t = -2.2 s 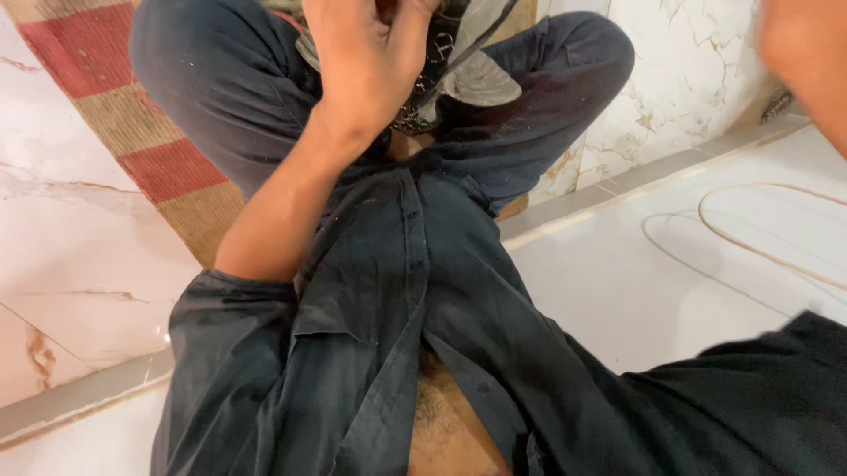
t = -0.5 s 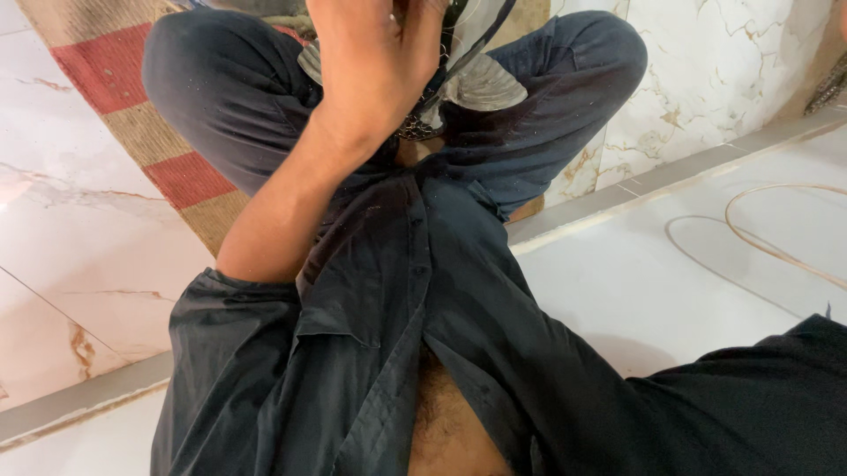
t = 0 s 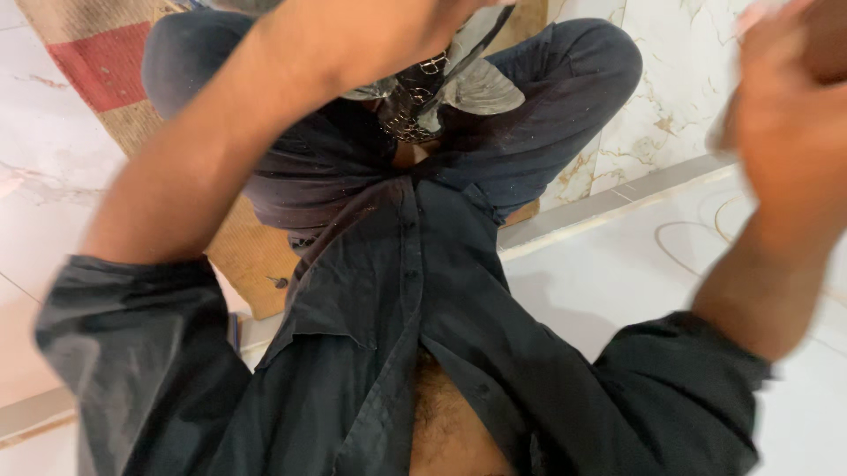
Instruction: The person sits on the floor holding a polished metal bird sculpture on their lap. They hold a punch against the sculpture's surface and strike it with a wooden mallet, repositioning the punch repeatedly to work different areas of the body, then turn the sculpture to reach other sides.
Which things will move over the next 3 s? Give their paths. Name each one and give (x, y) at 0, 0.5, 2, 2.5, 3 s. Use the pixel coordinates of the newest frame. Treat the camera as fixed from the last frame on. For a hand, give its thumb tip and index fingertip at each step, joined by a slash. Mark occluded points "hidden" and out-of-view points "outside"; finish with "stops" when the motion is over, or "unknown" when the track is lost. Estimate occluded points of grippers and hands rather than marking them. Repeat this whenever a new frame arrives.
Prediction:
long wooden mallet stick: (801, 53) (644, 102) outside outside hidden
right hand: (742, 77)/(800, 23) (597, 123)/(700, 104) (721, 71)/outside (793, 57)/outside (782, 59)/outside

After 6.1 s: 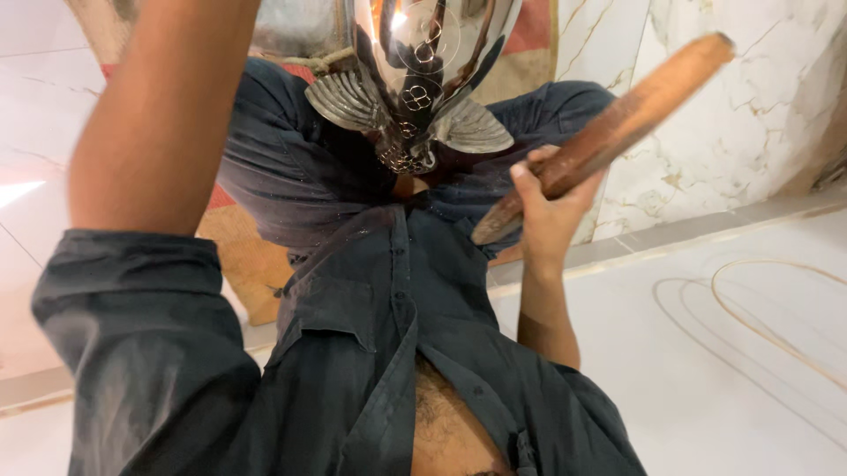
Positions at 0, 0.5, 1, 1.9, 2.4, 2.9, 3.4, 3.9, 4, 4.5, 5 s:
long wooden mallet stick: (609, 135) (561, 143) outside outside outside outside outside outside outside hidden hidden
right hand: (519, 171)/(589, 138) (505, 168)/(556, 127) (695, 13)/outside outside outside outside (650, 36)/outside outside outside outside outside

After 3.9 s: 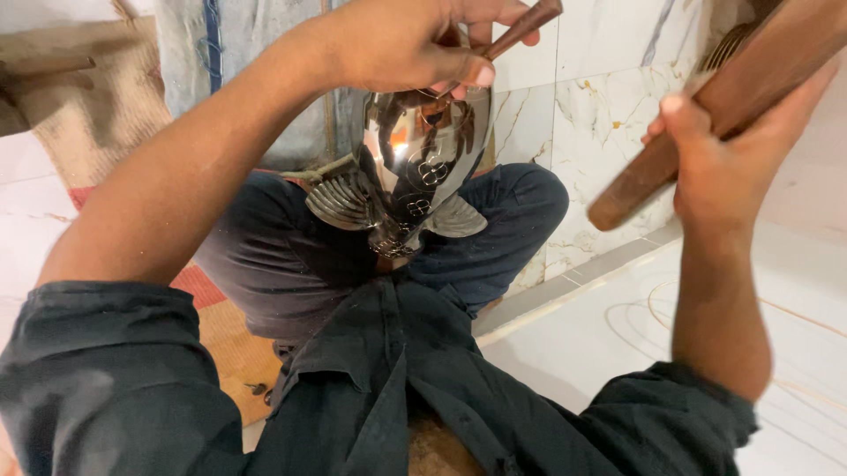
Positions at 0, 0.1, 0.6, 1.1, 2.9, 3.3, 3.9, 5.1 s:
rusty metal punch: (503, 42) (501, 44) (414, 48) (431, 56) hidden (507, 63) (566, 63) (451, 81)
long wooden mallet stick: (735, 99) (721, 55) hidden hidden hidden hidden (594, 111) hidden
left hand: (492, 78)/(527, 37) (490, 78)/(513, 50) (446, 48)/(427, 58) (446, 55)/(428, 61) (508, 66)/(504, 61) (534, 74)/(521, 63) (540, 93)/(524, 86) (465, 76)/(446, 78)
right hand: (657, 121)/(806, 38) (656, 104)/(770, 21) (669, 45)/(708, 9) (665, 80)/(696, 50) unknown

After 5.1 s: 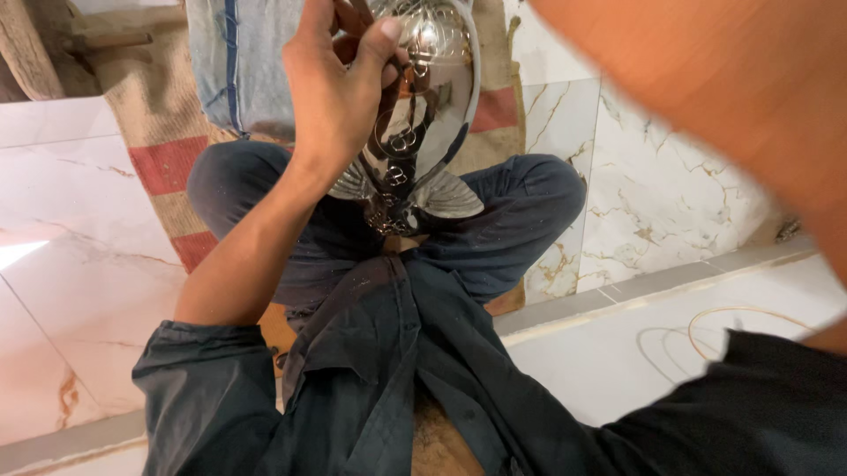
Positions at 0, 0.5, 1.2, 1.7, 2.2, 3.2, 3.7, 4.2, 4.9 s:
rusty metal punch: (375, 29) (403, 27) (487, 30) (483, 50) (491, 26) (455, 62) (449, 55) (428, 55) (406, 68)
long wooden mallet stick: hidden hidden (645, 63) (684, 120) (598, 129) (693, 98) (656, 97) (590, 92) (589, 64)
left hand: (387, 23)/(371, 26) (435, 20)/(421, 19) (473, 60)/(464, 46) (469, 77)/(481, 80) (464, 66)/(450, 52) (434, 83)/(477, 54) (420, 74)/(459, 56) (416, 91)/(429, 67) (400, 100)/(387, 71)

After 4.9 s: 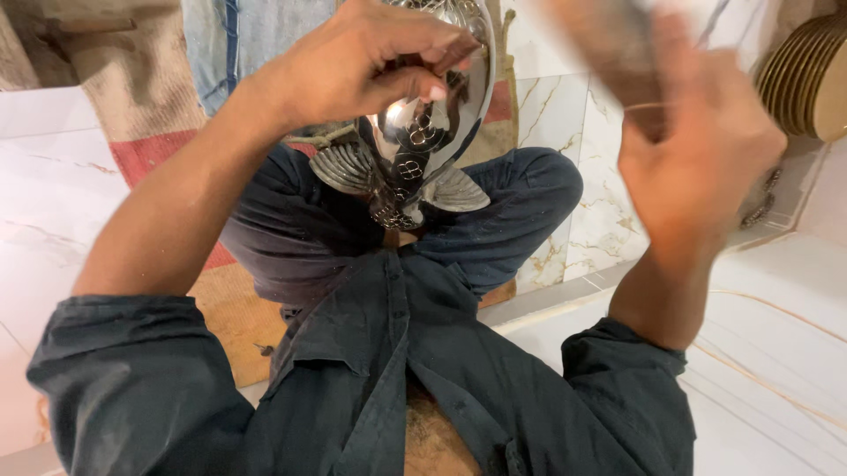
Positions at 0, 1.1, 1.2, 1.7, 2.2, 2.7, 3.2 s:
polished metal bird sculpture: (426, 116) (426, 105) (431, 102) (439, 111) (425, 99) stops
long wooden mallet stick: (622, 59) (517, 114) (518, 114) (528, 136) stops
left hand: (439, 93)/(428, 64) (388, 121)/(378, 97) (401, 129)/(389, 104) (430, 138)/(415, 114) (419, 140)/(401, 124) (420, 127)/(396, 123) (402, 131)/(384, 128)
right hand: (631, 115)/(665, 38) (525, 128)/(521, 113) (530, 129)/(531, 109) (561, 232)/(539, 205) outside (488, 217)/(499, 162) (462, 231)/(478, 153)

